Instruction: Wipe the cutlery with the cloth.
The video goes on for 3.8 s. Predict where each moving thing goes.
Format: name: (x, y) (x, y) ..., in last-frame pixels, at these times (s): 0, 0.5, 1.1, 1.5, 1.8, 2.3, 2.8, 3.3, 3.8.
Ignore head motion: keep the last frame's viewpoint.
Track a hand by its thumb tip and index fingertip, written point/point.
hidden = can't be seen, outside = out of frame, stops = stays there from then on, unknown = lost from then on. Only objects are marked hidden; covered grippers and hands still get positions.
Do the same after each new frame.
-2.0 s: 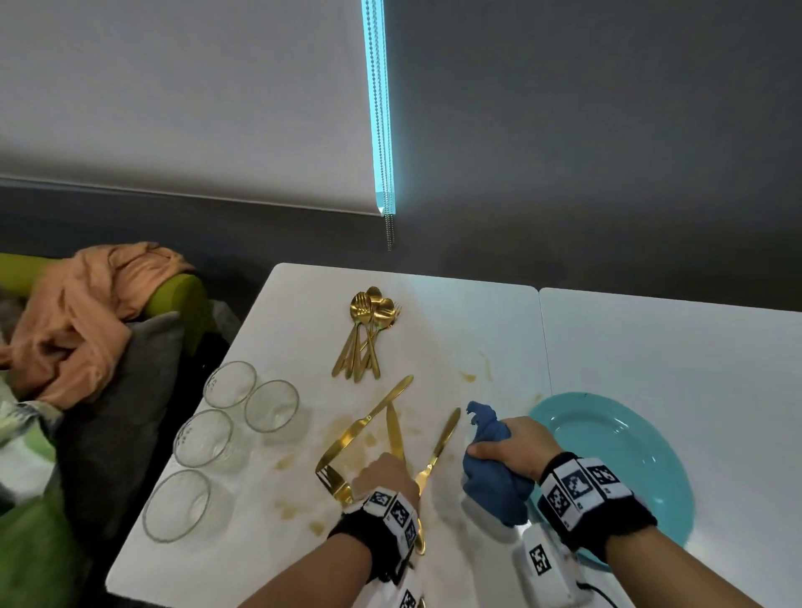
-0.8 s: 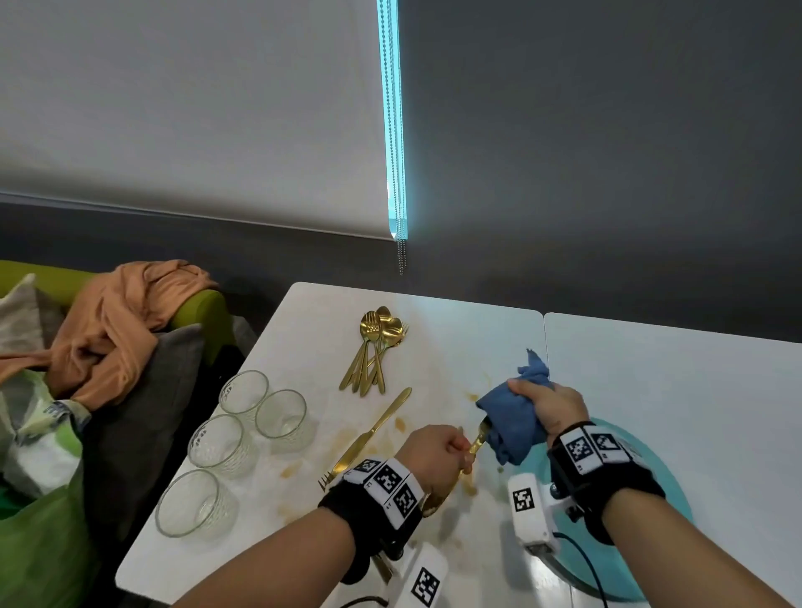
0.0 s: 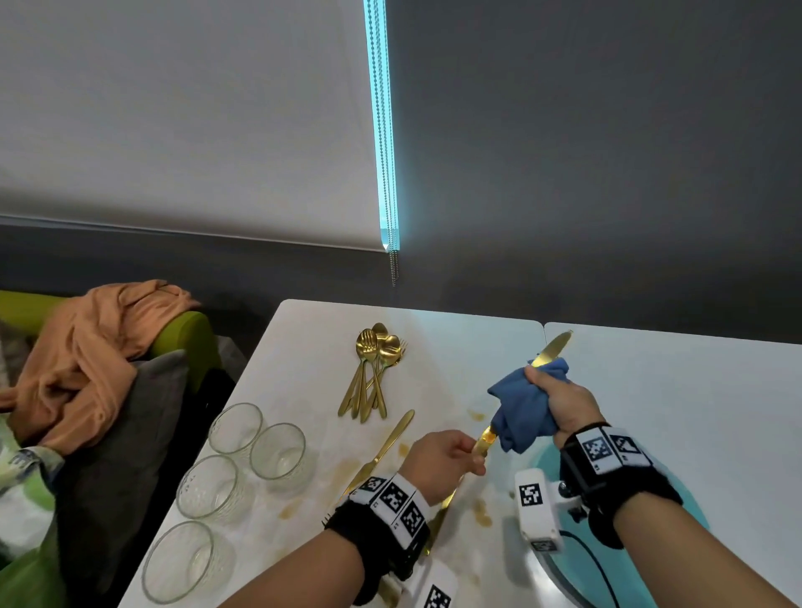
blue cloth: (524, 406) (491, 453) (498, 449) (514, 442) (509, 448) (505, 501) (521, 536) (481, 492) (503, 416)
gold knife: (505, 411) (485, 410) (426, 375) (419, 368) stops
gold fork: (360, 540) (360, 540) (360, 540) (360, 540) (360, 540) (364, 579) (386, 589) (467, 563) (434, 466)
left hand: (479, 460)/(484, 461) (452, 399)/(457, 395) (433, 367)/(420, 375) (429, 376)/(410, 382) (409, 431)/(394, 427) (390, 559)/(367, 567) (387, 567)/(374, 574) (456, 540)/(471, 538) (425, 462)/(435, 466)
right hand: (520, 366)/(524, 380) (474, 422)/(482, 424) (478, 426)/(492, 428) (496, 420)/(505, 421) (488, 430)/(497, 431) (481, 477)/(490, 480) (492, 502)/(506, 507) (471, 464)/(476, 471) (497, 396)/(508, 397)

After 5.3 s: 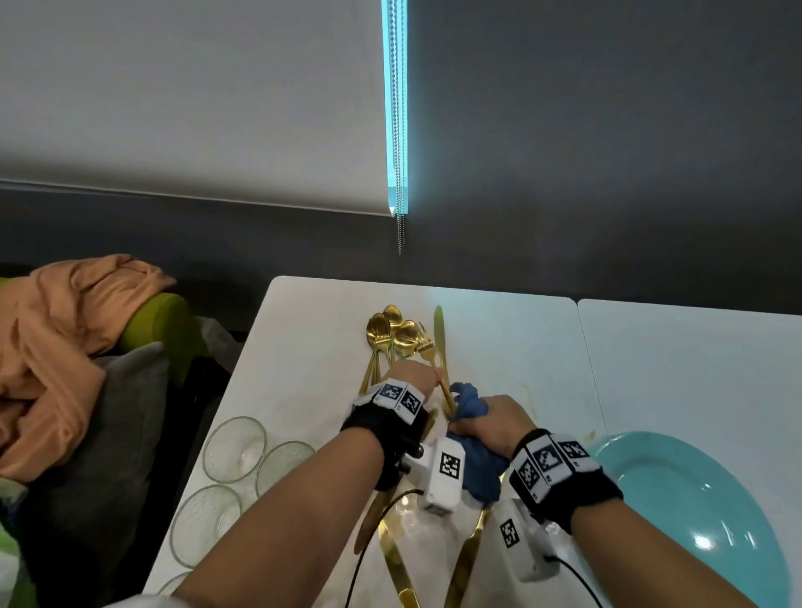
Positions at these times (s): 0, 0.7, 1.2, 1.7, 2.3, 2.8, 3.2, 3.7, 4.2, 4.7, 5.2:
blue cloth: (476, 449) (569, 492) (594, 557) (604, 551) (632, 540) (609, 570) (649, 494) (572, 424) (553, 414) (593, 441) (583, 445)
gold fork: (439, 379) (387, 370) stops
gold knife: (472, 545) (472, 545) (494, 519) (586, 535) (591, 506) (559, 464) (548, 453) (558, 397) (523, 418) (452, 369) (459, 368)
left hand: (428, 374)/(421, 358) (452, 408)/(437, 399) (481, 521)/(477, 523) (558, 518)/(559, 513) (573, 476)/(569, 472) (544, 433)/(542, 431) (478, 418)/(480, 407) (509, 452)/(511, 448) (490, 464)/(492, 469) (450, 391)/(445, 401) (457, 401)/(437, 394)
right hand: (450, 424)/(457, 422) (545, 462)/(558, 468) (566, 525)/(579, 528) (596, 513)/(589, 518) (609, 493)/(610, 496) (570, 540)/(583, 536) (617, 488)/(628, 479) (559, 393)/(572, 400) (544, 381)/(553, 391) (589, 406)/(598, 414) (574, 411)/(582, 416)

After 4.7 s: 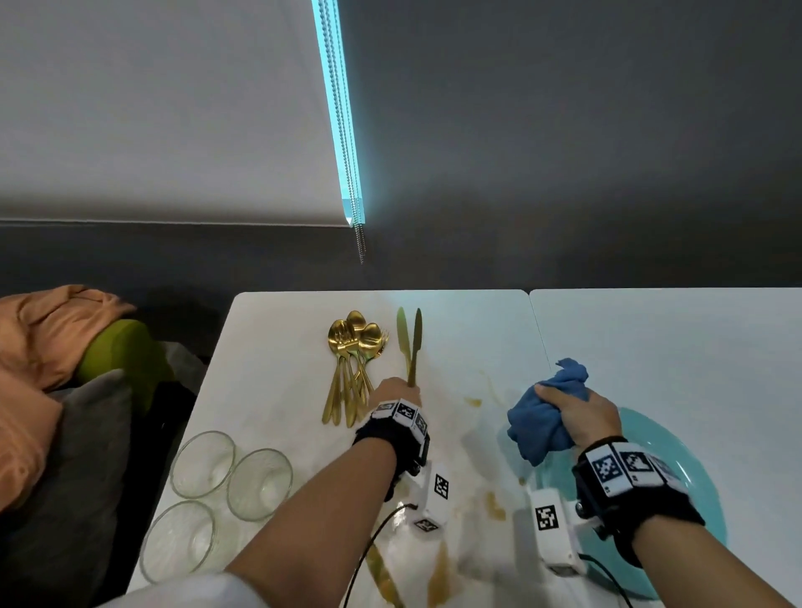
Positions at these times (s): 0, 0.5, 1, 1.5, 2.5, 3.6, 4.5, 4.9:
blue cloth: (544, 415) (535, 419) (542, 450) (539, 486) (533, 493) (613, 467) (503, 406) (478, 446)
gold knife: (381, 473) (381, 473) (381, 473) (389, 482) (479, 471) (529, 470) (496, 404) (470, 405)
left hand: (414, 385)/(411, 396) (423, 396)/(404, 391) (390, 442)/(368, 419) (386, 480)/(362, 463) (458, 427)/(460, 434) (442, 442)/(440, 445) (460, 453)/(476, 468) (452, 468)/(457, 465)
right hand: (537, 383)/(547, 389) (525, 389)/(532, 393) (525, 423)/(535, 425) (519, 462)/(532, 459) (518, 451)/(519, 465) (583, 465)/(595, 455) (481, 383)/(489, 384) (454, 430)/(460, 428)

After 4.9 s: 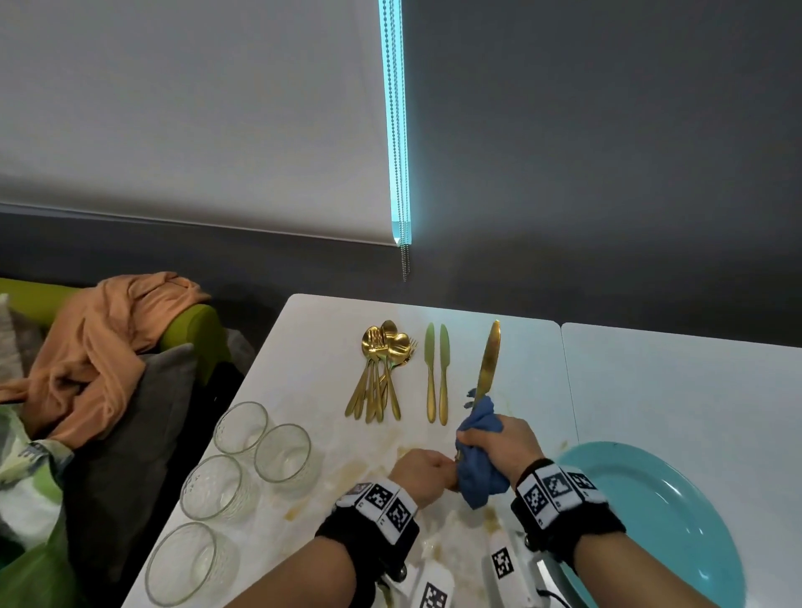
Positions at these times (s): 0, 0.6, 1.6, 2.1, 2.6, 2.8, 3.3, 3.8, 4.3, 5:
blue cloth: (479, 455) (467, 455) (531, 482) (489, 501) (491, 541) (497, 559) (495, 551) (509, 453) (494, 442) (437, 527)
gold knife: (475, 414) (463, 404) (430, 377) (432, 369) stops
gold knife: (387, 600) (387, 600) (387, 600) (389, 602) (387, 597) (394, 598) (478, 539) (463, 478) (478, 443) (454, 449)
left hand: (453, 473)/(459, 472) (450, 403)/(455, 405) (427, 402)/(414, 387) (384, 567)/(363, 563) outside outside (466, 551)/(478, 564) (447, 482)/(456, 475) (418, 490)/(424, 483) (421, 465)/(426, 458)
right hand: (459, 437)/(464, 435) (441, 442)/(453, 435) (512, 452)/(524, 461) (469, 468)/(486, 474) (470, 510)/(488, 513) (473, 524)/(489, 529) (465, 514)/(471, 514) (495, 415)/(504, 418) (479, 415)/(494, 415) (421, 496)/(425, 495)

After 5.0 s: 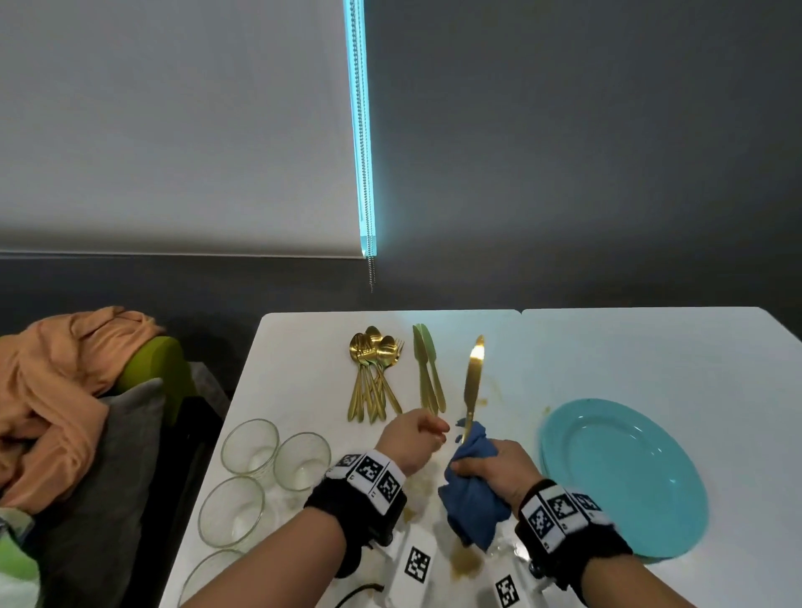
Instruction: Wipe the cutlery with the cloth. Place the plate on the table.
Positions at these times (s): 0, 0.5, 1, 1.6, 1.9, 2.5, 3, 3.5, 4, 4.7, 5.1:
blue cloth: (472, 490) (501, 478) (516, 376) (517, 370) (504, 369) (441, 358) (368, 377) (295, 369) stops
gold knife: (467, 424) (456, 374) (483, 403) (425, 373) stops
left hand: (445, 441)/(451, 432) (460, 377)/(455, 377) (480, 407)/(476, 406) (428, 376)/(427, 380) (467, 345)/(452, 348) (435, 347)/(430, 337) (324, 341)/(298, 342) (261, 355)/(241, 357) (298, 352)/(287, 348) (525, 435)/(520, 449) (559, 464)/(540, 474)
right hand: (452, 468)/(457, 464) (477, 460)/(485, 455) (503, 352)/(514, 352) (507, 351)/(512, 346) (494, 358)/(496, 345) (447, 332)/(442, 345) (364, 357)/(359, 361) (301, 386)/(306, 373) (323, 385)/(323, 370) (663, 476)/(671, 464) (680, 495)/(694, 483)

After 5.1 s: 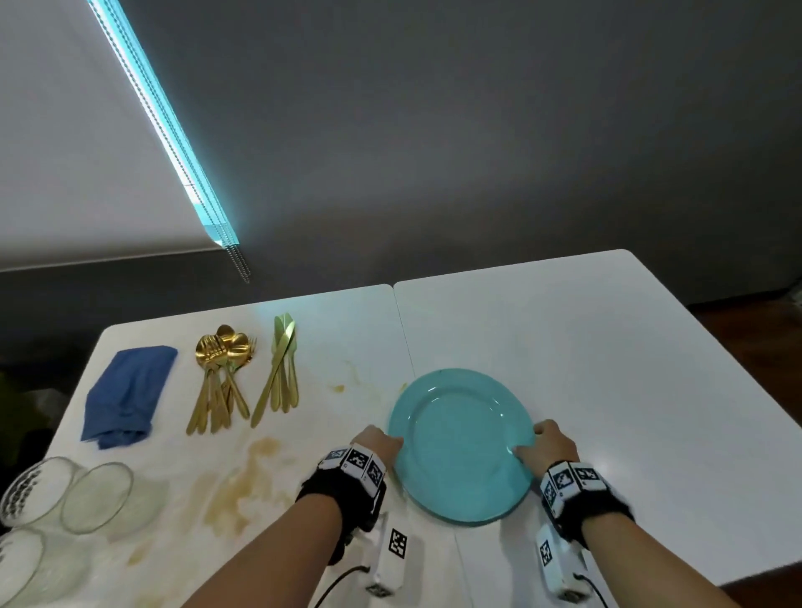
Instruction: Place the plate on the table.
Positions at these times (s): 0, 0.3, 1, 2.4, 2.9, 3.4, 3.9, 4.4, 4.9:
turquoise plate: (461, 444) (471, 443) (604, 430) (708, 459) stops
turquoise plate: hidden hidden (518, 425) (545, 450) (524, 479) (517, 497) (511, 495) (491, 502) (491, 502)
turquoise plate: hidden hidden hidden hidden (464, 470) (349, 432) (374, 427) (451, 419) (513, 358)
left hand: (400, 443)/(389, 454) (411, 418)/(408, 444) (504, 378)/(498, 393) (518, 403)/(506, 407) (415, 413)/(425, 434) (270, 409)/(280, 418) (289, 403)/(307, 407) (377, 376)/(386, 389) (442, 333)/(456, 341)
right hand: (515, 452)/(533, 437) (525, 454)/(532, 447) (677, 462)/(663, 449) (649, 441)/(642, 454) (608, 516)/(600, 500) (585, 547)/(585, 536) (579, 547)/(581, 548) (573, 481)/(575, 504) (582, 360)/(574, 354)

